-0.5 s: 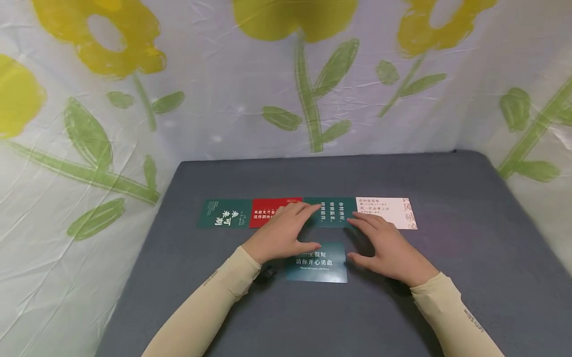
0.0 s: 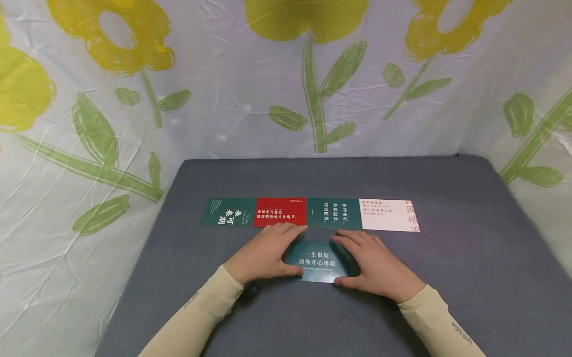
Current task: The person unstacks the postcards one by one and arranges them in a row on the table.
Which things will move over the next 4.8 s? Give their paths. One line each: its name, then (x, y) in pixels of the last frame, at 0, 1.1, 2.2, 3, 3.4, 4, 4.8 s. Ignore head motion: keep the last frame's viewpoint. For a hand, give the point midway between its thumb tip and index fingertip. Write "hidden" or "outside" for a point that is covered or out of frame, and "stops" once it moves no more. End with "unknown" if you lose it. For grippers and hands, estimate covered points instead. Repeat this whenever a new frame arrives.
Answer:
teal postcard with two lines of white text: (319, 262) (319, 260) (319, 260) (319, 260) (319, 259) (320, 258) (351, 250)
left hand: (300, 249) (299, 258) (299, 256) (299, 254) (299, 255) (300, 255) (333, 247)
right hand: (328, 258) (329, 260) (329, 261) (329, 258) (329, 257) (329, 257) (362, 248)

